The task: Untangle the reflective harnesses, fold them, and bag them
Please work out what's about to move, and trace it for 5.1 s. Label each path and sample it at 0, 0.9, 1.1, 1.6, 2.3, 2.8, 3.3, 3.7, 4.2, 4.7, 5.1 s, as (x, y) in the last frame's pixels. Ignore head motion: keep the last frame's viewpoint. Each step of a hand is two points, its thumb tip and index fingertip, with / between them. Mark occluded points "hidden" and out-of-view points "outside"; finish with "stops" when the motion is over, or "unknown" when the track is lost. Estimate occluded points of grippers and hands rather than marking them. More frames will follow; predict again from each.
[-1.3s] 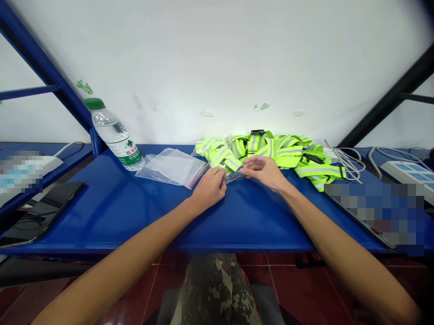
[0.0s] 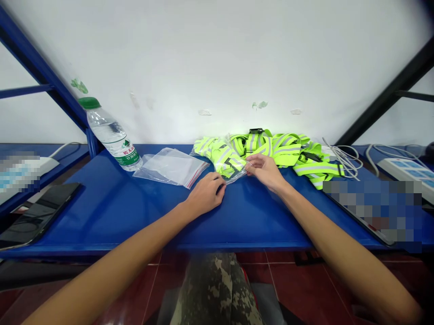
clear zip bag with folded yellow harness: (227, 161) (228, 161) (228, 161) (228, 161) (227, 160) (228, 161) (237, 167) (236, 160) (228, 167) (227, 172) (228, 173)
left hand: (225, 186)/(226, 187) (227, 189)/(226, 186) (227, 188)/(225, 187) (228, 188)/(227, 185) (231, 190)/(229, 185) (229, 188)/(232, 185) (253, 167)/(252, 152) (257, 150)/(244, 143) (248, 140)/(242, 143) (246, 149)/(243, 151) (248, 151)/(245, 151)
right hand: (243, 169)/(245, 161) (232, 189)/(228, 188) (234, 188)/(230, 186) (241, 186)/(233, 182) (244, 168)/(248, 166) (243, 171)/(247, 166) (250, 161)/(253, 154) (250, 161)/(254, 158) (244, 167)/(248, 166) (242, 172)/(246, 165) (242, 170)/(247, 163)

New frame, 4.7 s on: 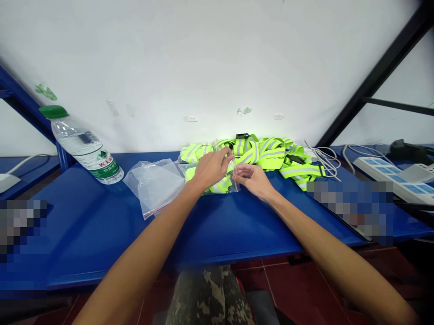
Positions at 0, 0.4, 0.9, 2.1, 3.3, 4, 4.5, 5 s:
clear zip bag with folded yellow harness: (215, 180) (216, 181) (216, 183) (215, 183) (215, 183) (212, 183) (213, 179) (222, 165)
left hand: (232, 156)/(230, 158) (235, 158)/(231, 158) (234, 169)/(237, 155) (231, 169)/(236, 153) (234, 160)/(235, 145) (234, 162)/(237, 149) (230, 155)/(231, 144) (223, 153)/(215, 158)
right hand: (229, 179)/(233, 172) (229, 177)/(234, 170) (232, 174)/(236, 168) (232, 173)/(239, 165) (233, 168)/(234, 171) (233, 172)/(233, 175) (231, 172)/(234, 176) (235, 167)/(237, 166)

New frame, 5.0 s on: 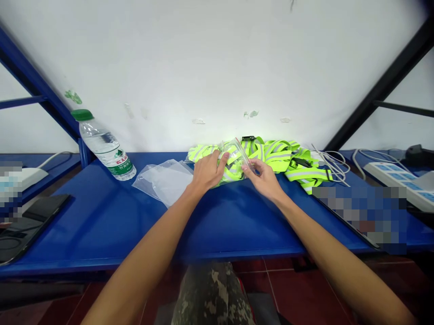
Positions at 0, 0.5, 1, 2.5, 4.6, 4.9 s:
clear zip bag with folded yellow harness: (228, 166) (234, 174) (235, 171) (205, 156) hidden hidden
neon yellow reflective harness with black buckle: (266, 153) (266, 153) (266, 153) (257, 155) (244, 161) (244, 172)
left hand: (229, 155)/(222, 159) (240, 161)/(229, 166) (224, 148)/(225, 160) (213, 159)/(209, 148) (193, 144)/(187, 139) (188, 137)/(188, 142)
right hand: (241, 168)/(243, 167) (231, 179)/(236, 172) (238, 171)/(239, 163) (221, 153)/(224, 145) unknown

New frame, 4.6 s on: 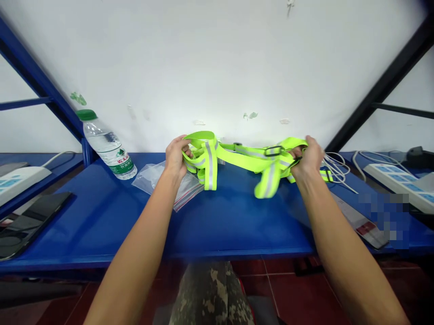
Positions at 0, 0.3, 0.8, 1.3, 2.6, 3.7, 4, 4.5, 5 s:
neon yellow reflective harness with black buckle: (243, 160) (243, 170) (238, 181) (249, 163) hidden (253, 155) (239, 163) (232, 162) (238, 160)
stack of empty clear zip bags: (166, 184) (166, 184) (166, 184) (166, 184) (166, 184) (166, 184) (166, 184) (169, 187) (171, 197)
left hand: (193, 143)/(187, 138) (188, 136)/(189, 142) (211, 145)/(211, 139) (193, 149)/(192, 138) unknown

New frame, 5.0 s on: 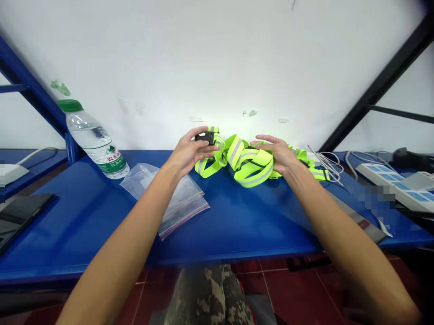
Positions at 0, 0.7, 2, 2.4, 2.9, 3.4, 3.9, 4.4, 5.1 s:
neon yellow reflective harness with black buckle: (239, 159) (242, 169) (244, 165) (239, 169) (239, 174) (236, 181) (234, 170) (238, 159) (235, 171)
left hand: (210, 145)/(209, 130) (228, 161)/(228, 167) (178, 128)/(173, 134) (212, 149)/(208, 149) (218, 155)/(218, 146) (220, 161)/(224, 160) (217, 149)/(214, 149) (185, 123)/(188, 126) (229, 149)/(227, 162)
right hand: (254, 147)/(257, 138) (251, 158)/(247, 152) (282, 127)/(287, 130) (243, 141)/(258, 148) (239, 161)/(242, 155) (239, 174)/(238, 172) (252, 149)/(249, 150) (267, 123)/(264, 120) (241, 162)/(240, 155)

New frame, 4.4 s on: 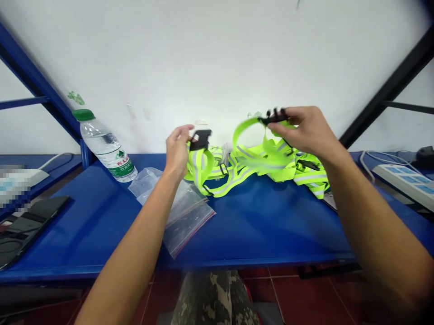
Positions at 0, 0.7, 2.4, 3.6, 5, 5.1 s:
neon yellow reflective harness with black buckle: (243, 162) (240, 174) (255, 150) (243, 175) (239, 176) (238, 183)
left hand: (190, 128)/(193, 130) (234, 153)/(232, 166) (207, 128)/(210, 139) (227, 153)/(223, 153) (221, 157)/(221, 151) (223, 160)/(223, 154)
right hand: (272, 126)/(270, 122) (246, 166)/(246, 158) unknown

